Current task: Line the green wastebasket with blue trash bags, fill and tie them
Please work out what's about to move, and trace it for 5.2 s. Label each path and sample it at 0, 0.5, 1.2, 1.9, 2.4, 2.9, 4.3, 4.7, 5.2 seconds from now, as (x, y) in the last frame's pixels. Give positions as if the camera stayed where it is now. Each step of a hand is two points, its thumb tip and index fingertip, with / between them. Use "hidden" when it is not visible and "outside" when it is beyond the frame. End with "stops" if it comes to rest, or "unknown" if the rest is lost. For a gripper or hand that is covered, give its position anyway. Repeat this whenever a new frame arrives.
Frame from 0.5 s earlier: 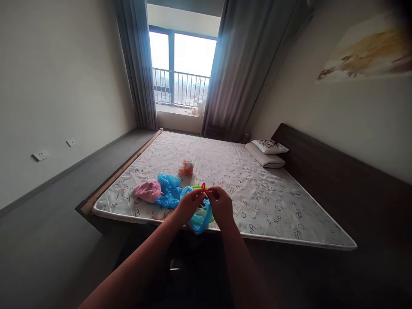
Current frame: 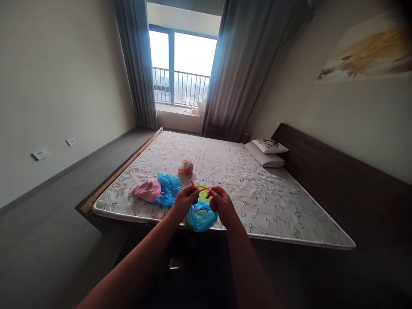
blue drawstring trash bag: (202, 218) (200, 222) (201, 223) (206, 226) (206, 221) (206, 225) (204, 225) (202, 223) (202, 231)
left hand: (202, 190)/(198, 194) (202, 193)/(204, 193) (202, 195)/(206, 194) (209, 205)/(207, 209) (208, 215)/(208, 216) (212, 212)/(213, 216) (204, 200)/(200, 203) (202, 200)/(201, 208) (206, 207)/(204, 213)
right hand: (210, 191)/(211, 192) (194, 200)/(193, 194) (203, 195)/(202, 189) (202, 197)/(200, 198) (218, 188)/(219, 188) (213, 190)/(205, 188) (203, 205)/(203, 203) (202, 206)/(202, 207) (203, 205)/(201, 211)

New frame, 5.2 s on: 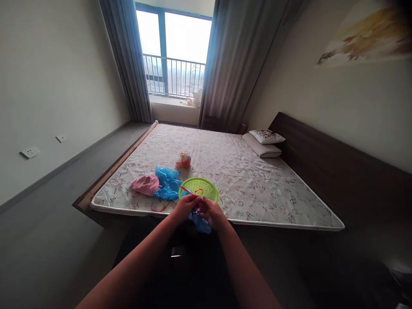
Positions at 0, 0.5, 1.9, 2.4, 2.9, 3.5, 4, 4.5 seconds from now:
left hand: (203, 198)/(202, 204) (206, 202)/(204, 207) (200, 198)/(195, 201) (203, 203)/(198, 205) (197, 201)/(196, 203) (204, 207)/(203, 211) (206, 212)/(206, 220) (200, 209)/(200, 211)
right hand: (201, 196)/(199, 202) (206, 200)/(202, 197) (196, 205)/(194, 204) (195, 208)/(196, 202) (196, 208)/(198, 204) (202, 198)/(195, 205) (203, 201)/(202, 201) (209, 195)/(213, 196)

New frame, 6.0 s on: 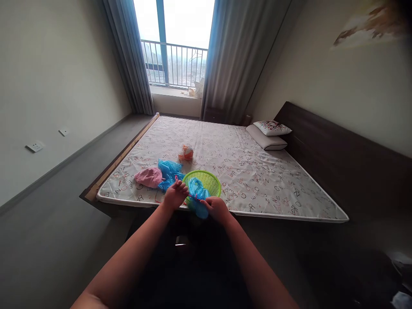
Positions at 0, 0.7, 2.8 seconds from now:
blue drawstring trash bag: (198, 198) (196, 196) (190, 162)
left hand: (181, 178)/(178, 186) (180, 173)/(176, 181) (172, 141)/(175, 141)
right hand: (200, 199)/(208, 209) (211, 202)/(217, 208) (208, 210)/(209, 201)

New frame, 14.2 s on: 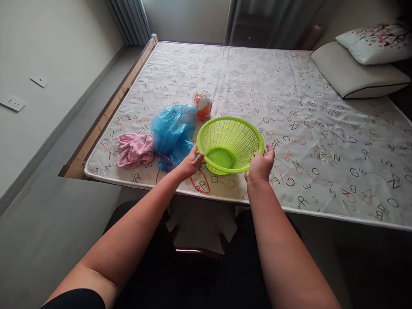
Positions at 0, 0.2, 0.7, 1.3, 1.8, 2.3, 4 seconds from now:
green plastic wastebasket: (229, 147) (242, 146) (259, 143) stops
blue drawstring trash bag: (175, 159) (175, 159) (185, 157) (193, 157) (193, 158) (208, 154) (230, 160)
left hand: (207, 152)/(202, 144) (204, 159)/(200, 151) (201, 176)/(197, 176) (197, 149)/(194, 147) (192, 132)/(187, 129) (193, 151)/(193, 138) (213, 150)/(210, 141)
right hand: (255, 154)/(265, 144) (264, 155)/(276, 149) (266, 151)/(270, 138) (243, 156)/(234, 158) (203, 162)/(211, 144) (245, 143)/(244, 143) (259, 141)/(267, 130)

